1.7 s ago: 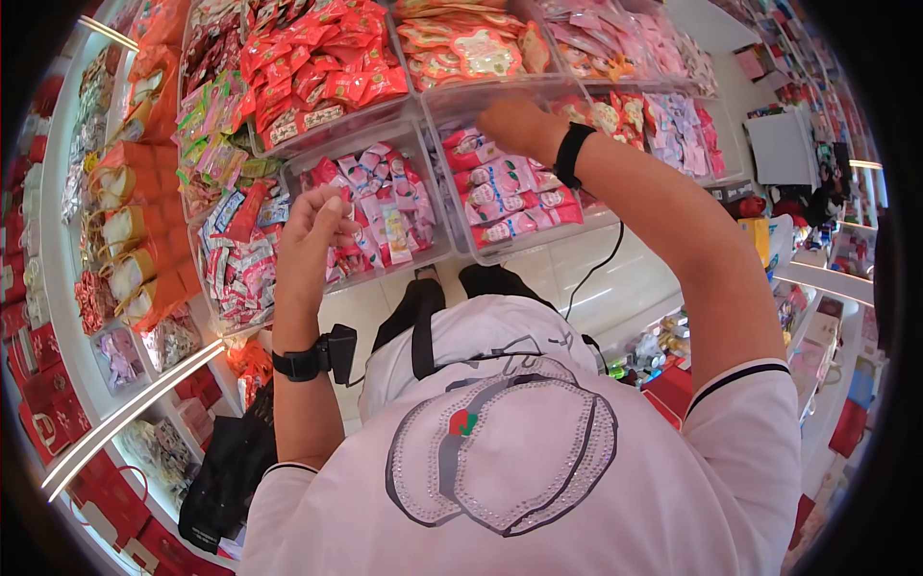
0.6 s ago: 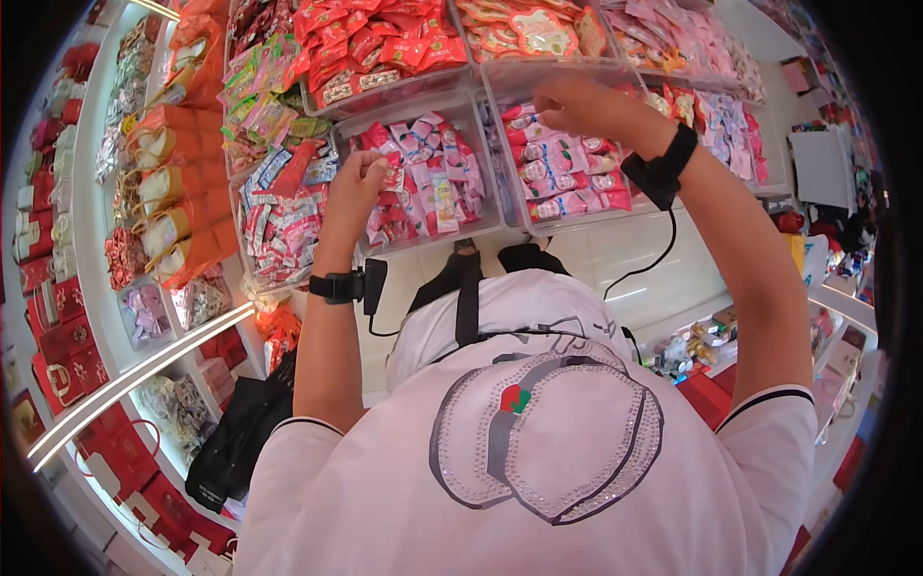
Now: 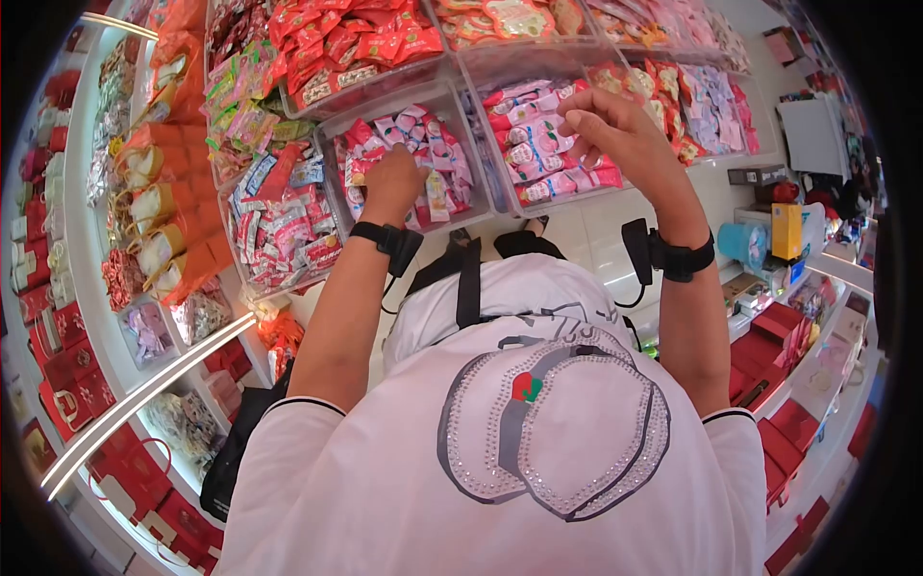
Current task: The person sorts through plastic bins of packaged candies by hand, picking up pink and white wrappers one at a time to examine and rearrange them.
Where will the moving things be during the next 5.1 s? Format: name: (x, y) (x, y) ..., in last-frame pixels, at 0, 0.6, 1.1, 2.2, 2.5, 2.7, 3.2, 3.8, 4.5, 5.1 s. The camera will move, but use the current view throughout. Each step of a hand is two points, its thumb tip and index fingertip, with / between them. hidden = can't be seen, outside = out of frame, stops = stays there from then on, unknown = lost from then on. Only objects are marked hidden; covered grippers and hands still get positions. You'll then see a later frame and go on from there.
pink and white candy packet: hidden (406, 129) (431, 130) (524, 101) (536, 73) (538, 63) (540, 65) hidden hidden hidden
pink candy packet with red end: hidden hidden hidden (486, 125) (490, 125) (446, 145) (421, 175) (422, 182) (432, 182) (496, 112)
left hand: (427, 171)/(400, 156) (420, 137)/(399, 134) (439, 143)/(429, 154) (502, 79)/(514, 88) (501, 83)/(512, 93) (448, 103)/(460, 109) (417, 139)/(429, 140) (418, 143)/(431, 149) (421, 143)/(433, 151) (482, 79)/(491, 90)
right hand: (575, 114)/(564, 116) (569, 124)/(558, 123) (591, 134)/(581, 136) (546, 76)/(515, 50) (561, 72)/(546, 57) (571, 63)/(564, 53) (572, 62)/(567, 63) (568, 80)/(563, 80) (569, 88)/(559, 83) (506, 103)/(516, 114)

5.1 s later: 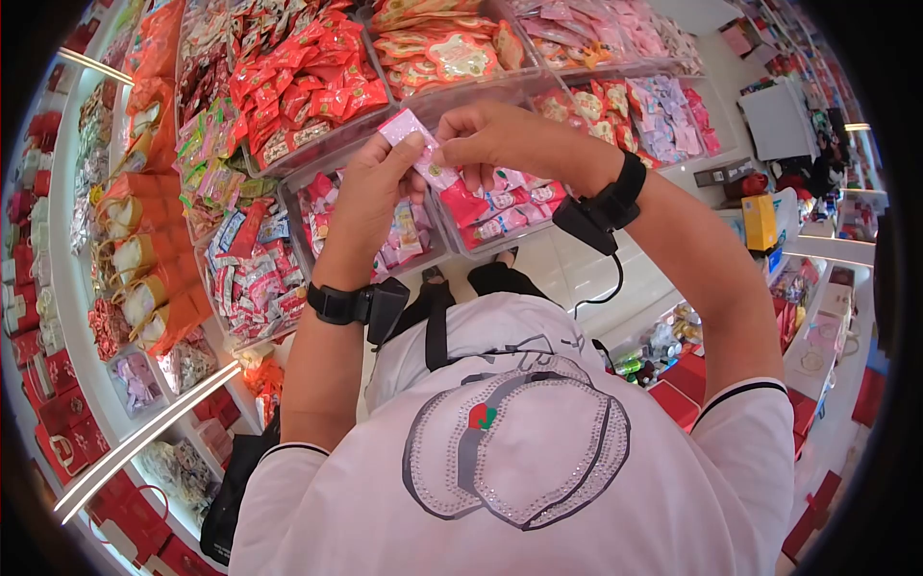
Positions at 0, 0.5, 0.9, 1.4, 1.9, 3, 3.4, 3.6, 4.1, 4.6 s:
pink candy packet with red end: (431, 164) (485, 109) (457, 121) (459, 125) (459, 124) (453, 134) (453, 134) (453, 134) (453, 134) hidden
left hand: (415, 135)/(426, 144) (349, 192)/(362, 195) (334, 208)/(345, 210) (335, 217)/(346, 220) (331, 230)/(341, 231) (333, 220)/(327, 203) (396, 257)/(386, 256) (402, 222)/(389, 221) (412, 216)/(402, 225) (346, 222)/(369, 219)
right hand: (437, 157)/(450, 164) (493, 101)/(490, 110) (464, 119)/(464, 135) (478, 106)/(476, 115) (487, 110)/(493, 110) (485, 143)/(478, 136) (492, 161)/(484, 152) (499, 157)/(491, 148) (511, 163)/(501, 153) (448, 192)/(427, 153)

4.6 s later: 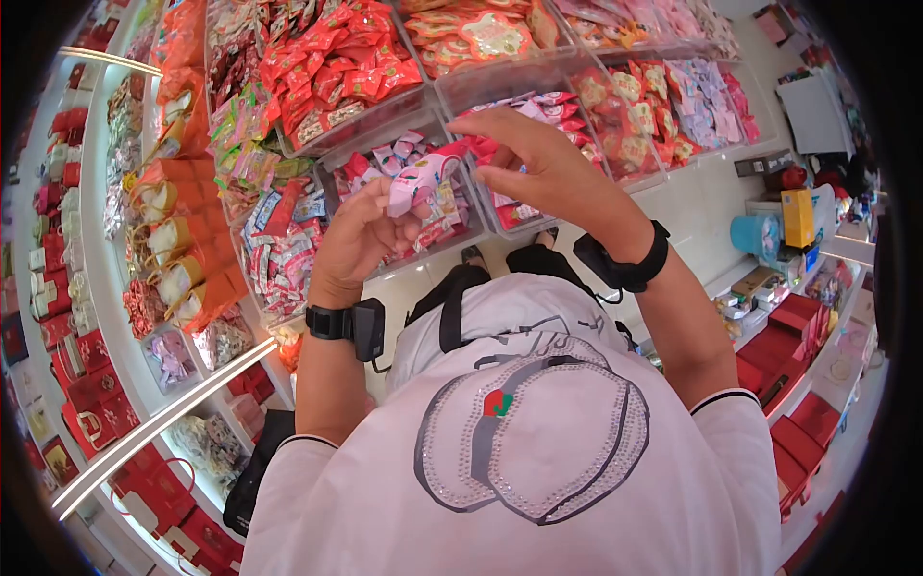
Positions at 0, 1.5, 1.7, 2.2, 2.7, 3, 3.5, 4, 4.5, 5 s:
pink and white peach candy packet: (423, 176) (547, 71) (533, 80) (501, 111) (492, 119) (500, 120) stops
left hand: (379, 199)/(403, 196) (459, 70)/(457, 70) (413, 110)/(417, 108) (374, 166)/(379, 163) (379, 178)/(383, 179) (380, 185)/(384, 188) (366, 172)/(350, 169) (378, 165)/(346, 166) (367, 172)/(350, 174) (331, 177)/(323, 160)
right hand: (483, 169)/(460, 130) (549, 59)/(544, 63) (539, 64)/(534, 70) (516, 104)/(522, 119) (515, 102)/(511, 98) (518, 115)/(521, 117) (528, 110)/(521, 108) (567, 137)/(553, 135) (572, 125)/(556, 124) (589, 119)/(570, 117)

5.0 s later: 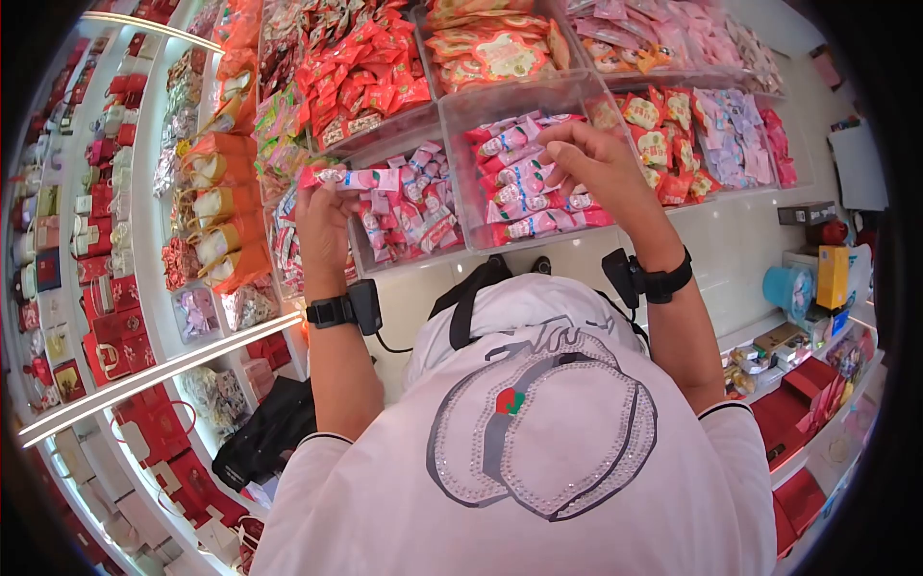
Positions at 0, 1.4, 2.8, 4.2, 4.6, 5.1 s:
pink and white peach candy packet: (350, 179) (535, 122) (510, 143) (510, 143) hidden hidden
pink and white peach candy packet: hidden hidden hidden (380, 175) (437, 158) (523, 162)
left hand: (329, 183)/(327, 167) (525, 138)/(513, 124) (372, 165)/(369, 169) (355, 172)/(359, 175) (398, 158)/(405, 152) (496, 154)/(485, 131)
right hand: (554, 146)/(542, 143) (627, 110)/(614, 100) (591, 152)/(582, 144) (566, 152)/(559, 143) (518, 171)/(510, 155) (568, 175)/(560, 170)

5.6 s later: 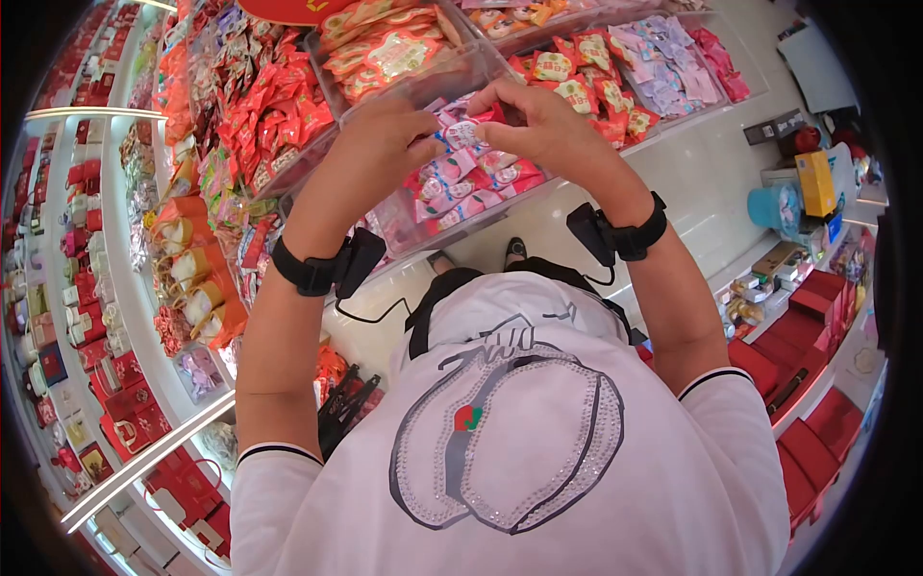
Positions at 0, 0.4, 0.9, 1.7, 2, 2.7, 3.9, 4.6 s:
pink and white peach candy packet: (459, 134) (483, 159) (495, 156) (513, 151) (503, 179) stops
pink and white peach candy packet: hidden hidden hidden hidden hidden (344, 210) (405, 179) (453, 133)
left hand: (439, 147)/(431, 133) (466, 168)/(459, 160) (486, 172)/(490, 163) (498, 170)/(496, 160) (397, 110)/(397, 99) (349, 220)/(339, 223) (386, 162)/(408, 165) (403, 154)/(397, 157)
right hand: (482, 134)/(480, 118) (548, 84)/(540, 75) (535, 99)/(529, 92) (525, 100)/(519, 93) (504, 105)/(498, 95) (470, 132)/(462, 127) (412, 152)/(404, 147) (493, 96)/(490, 105)

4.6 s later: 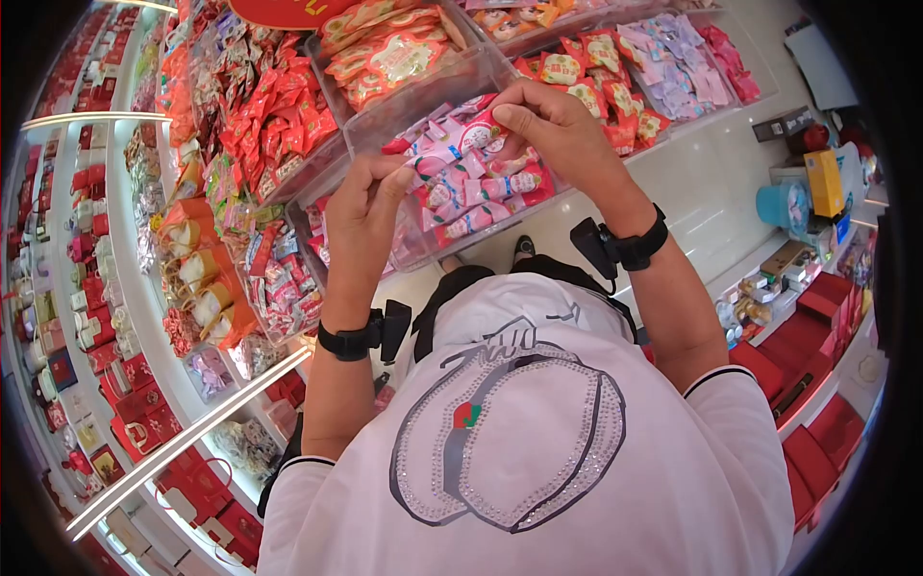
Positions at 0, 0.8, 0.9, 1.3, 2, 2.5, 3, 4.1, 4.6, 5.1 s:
pink and white peach candy packet: (459, 147) (482, 138) (491, 142) (509, 158) (502, 166) (502, 166) (502, 166) hidden hidden hidden
pink and white peach candy packet: hidden hidden hidden hidden hidden hidden hidden (419, 192) (433, 172) (433, 149)
left hand: (407, 172)/(402, 174) (469, 150)/(451, 142) (478, 150)/(462, 140) (497, 165)/(497, 153) (444, 132)/(446, 112) (333, 210)/(327, 209) (378, 245)/(373, 254) (419, 222)/(401, 182) (382, 192)/(388, 203) (391, 155)/(393, 162)
right hand: (499, 110)/(497, 119) (551, 83)/(543, 84) (562, 82)/(551, 81) (561, 101)/(551, 96) (535, 116)/(528, 109) (510, 130)/(503, 124) (507, 127)/(502, 122) (437, 154)/(443, 165) (478, 132)/(480, 143) (525, 94)/(521, 98)

